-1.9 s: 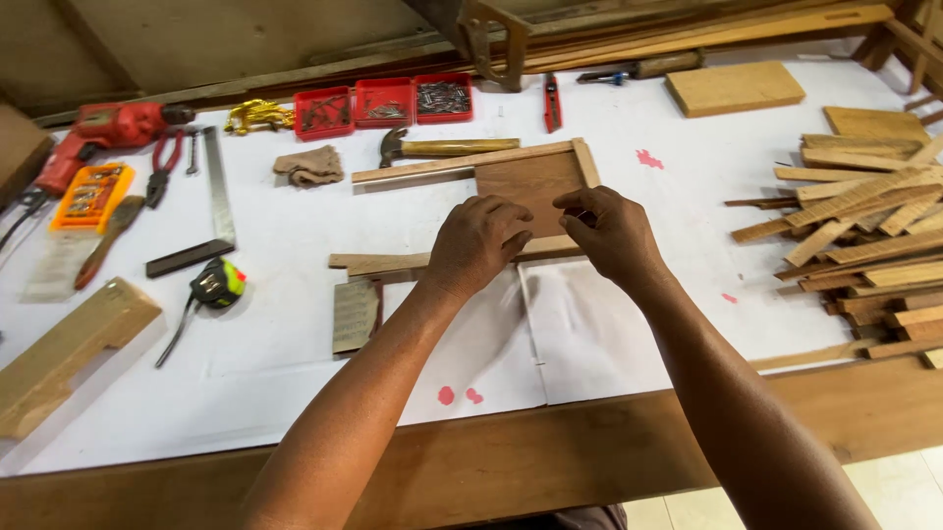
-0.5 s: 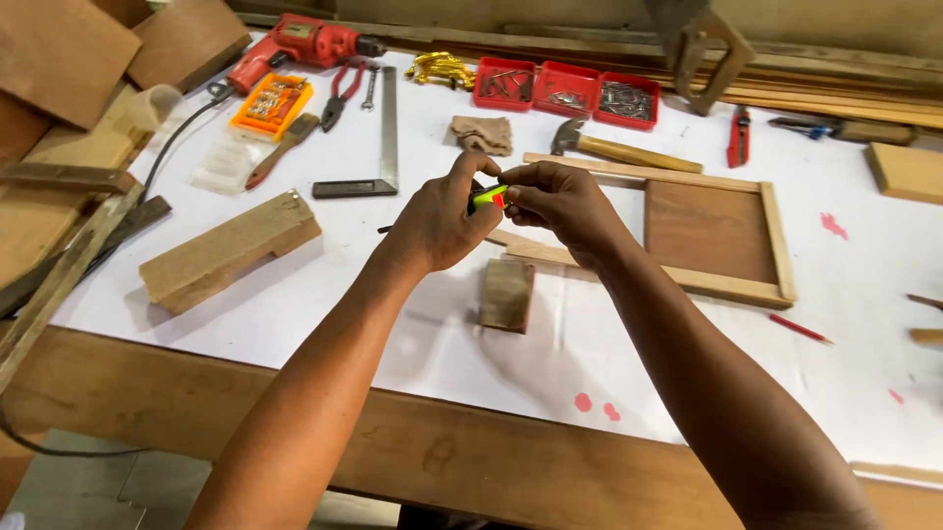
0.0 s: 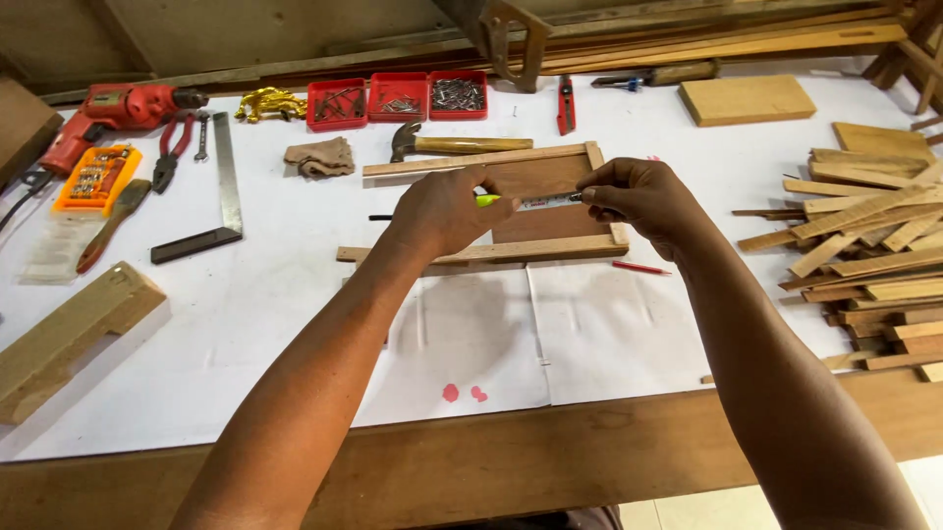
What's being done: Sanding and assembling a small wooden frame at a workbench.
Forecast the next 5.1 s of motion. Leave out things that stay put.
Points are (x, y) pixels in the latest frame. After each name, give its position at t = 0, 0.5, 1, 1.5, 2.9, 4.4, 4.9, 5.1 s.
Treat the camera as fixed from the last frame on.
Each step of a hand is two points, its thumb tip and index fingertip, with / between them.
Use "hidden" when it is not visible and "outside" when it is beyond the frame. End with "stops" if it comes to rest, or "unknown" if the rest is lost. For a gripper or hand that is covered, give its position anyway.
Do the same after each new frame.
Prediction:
black and neon-green tape measure: (477, 200) (441, 234) (427, 240) (426, 241) (429, 240) hidden (236, 281) (236, 281)
left hand: (518, 207)/(493, 200) (470, 243)/(441, 237) (453, 245)/(423, 242) (452, 245)/(423, 241) (460, 244)/(433, 242) (312, 289)/(299, 248) (439, 178)/(434, 155) (457, 116)/(454, 107)
right hand: (587, 191)/(582, 187) (638, 230)/(634, 229) (626, 234)/(625, 233) (628, 235)/(627, 233) (629, 225)/(630, 226) (310, 277)/(300, 257) (450, 174)/(452, 163) (473, 121)/(477, 116)

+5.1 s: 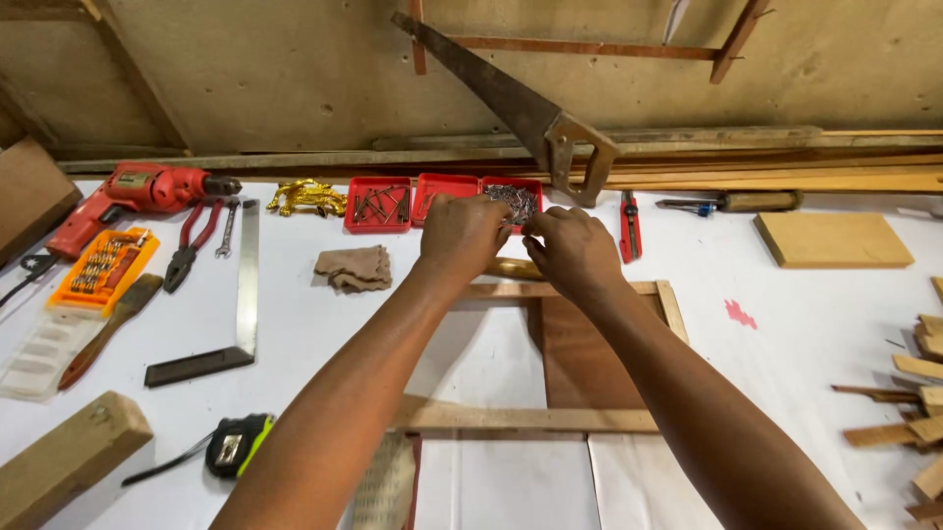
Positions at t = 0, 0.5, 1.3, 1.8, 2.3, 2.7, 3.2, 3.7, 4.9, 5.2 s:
claw hammer with wooden handle: (511, 268) (511, 268) (511, 268) (511, 268) (511, 268) (511, 268) (511, 268) (511, 268) (490, 257) (484, 249)
small metal nail: hidden hidden (541, 215) (679, 318) (689, 373) (683, 376) (674, 371) (675, 375) hidden hidden
left hand: (509, 230)/(506, 219) (487, 201)/(488, 205) (541, 219)/(530, 215) (683, 342)/(665, 321) (684, 398)/(674, 369) (681, 396)/(667, 379) (680, 396)/(664, 380) (686, 399)/(664, 382) (438, 251)/(438, 229) (425, 246)/(429, 231)
right hand: (527, 239)/(532, 234) (514, 204)/(512, 200) (546, 218)/(553, 212) (697, 333)/(689, 313) (706, 366)/(702, 359) (695, 371)/(690, 363) (682, 370)/(686, 371) (684, 376)/(683, 356) (457, 258)/(456, 241) (456, 256)/(455, 249)

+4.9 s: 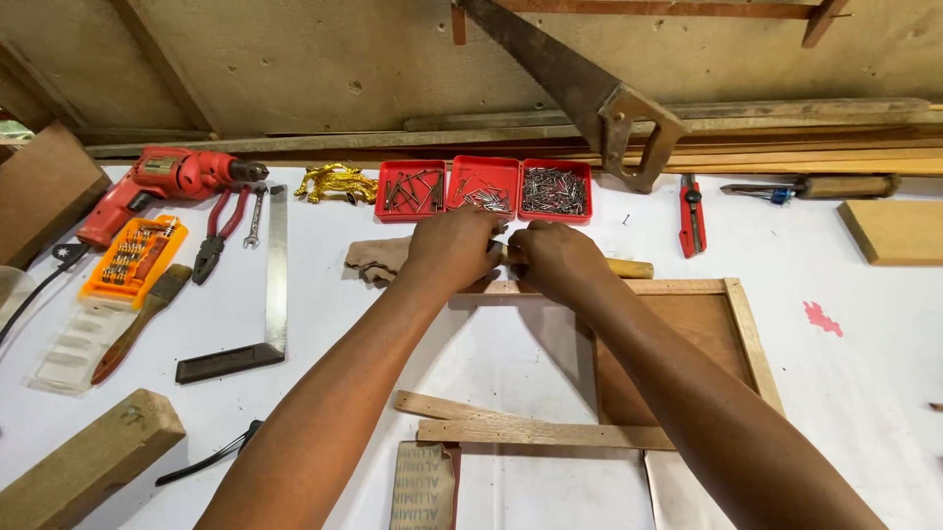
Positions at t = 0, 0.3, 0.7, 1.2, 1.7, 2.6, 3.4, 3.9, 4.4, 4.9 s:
claw hammer with wooden handle: (553, 262) (542, 251) (597, 249) outside outside outside outside outside outside outside
left hand: (495, 256)/(494, 231) (479, 248)/(483, 232) (528, 229)/(528, 202) (815, 413)/(850, 338) (802, 438)/(779, 404) (798, 434)/(768, 407) (807, 444)/(777, 411) (807, 442)/(771, 411) (808, 444)/(775, 411) (809, 448)/(779, 416)
right hand: (515, 264)/(514, 244) (512, 259)/(510, 251) (546, 242)/(557, 217) (847, 406)/(836, 377) (938, 456)/(925, 411) (910, 444)/(892, 407) (917, 446)/(912, 414) (913, 449)/(899, 417) (909, 441)/(894, 406) (902, 435)/(890, 405)

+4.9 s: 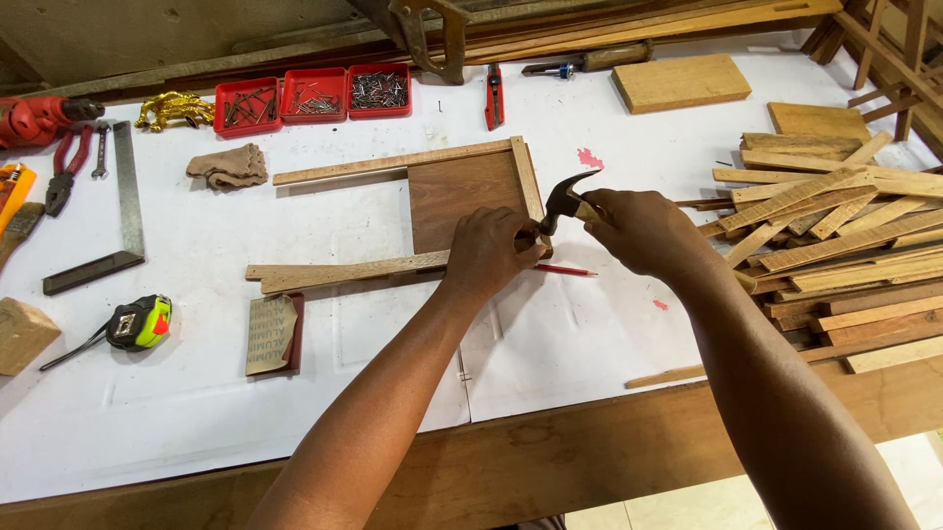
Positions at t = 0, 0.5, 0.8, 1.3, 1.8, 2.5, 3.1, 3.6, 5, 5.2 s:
claw hammer with wooden handle: (625, 228) (629, 216) (626, 218) (631, 220) (629, 222) (618, 228) (453, 303) (428, 332) (436, 324) (436, 324)
three-sided wooden frame: (410, 211) (410, 211) (410, 211) (410, 211) (410, 211) (410, 211) (410, 211) (410, 211) (472, 209) (484, 204)
left hand: (549, 253)/(534, 239) (547, 254)/(531, 238) (548, 253)/(530, 238) (549, 253)/(532, 236) (548, 253)/(532, 235) (535, 231)/(519, 187) (381, 327)/(368, 273) (355, 343)/(344, 319) (452, 270)/(453, 257) (469, 264)/(468, 251)
right hand: (587, 224)/(590, 210) (592, 197)/(596, 178) (584, 218)/(585, 202) (590, 217)/(592, 197) (587, 220)/(590, 202) (579, 221)/(588, 202) (406, 319)/(407, 299) (382, 344)/(382, 327) (521, 256)/(518, 244) (534, 256)/(532, 241)

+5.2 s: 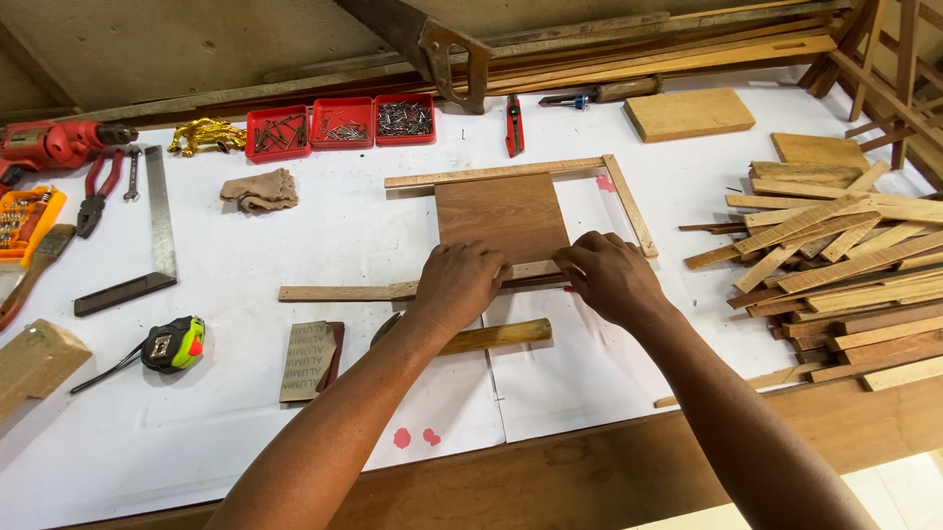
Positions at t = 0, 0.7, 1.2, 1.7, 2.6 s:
three-sided wooden frame: (511, 224) (530, 222) (531, 219) (550, 214) (569, 212)
left hand: (500, 281)/(498, 268) (479, 244)/(455, 216) (424, 178)/(438, 155) (435, 189)/(452, 172) (455, 197)/(459, 169)
right hand: (563, 274)/(560, 259) (539, 251)/(556, 212) (492, 287)/(486, 259) (514, 275)/(511, 265) (515, 283)/(512, 260)

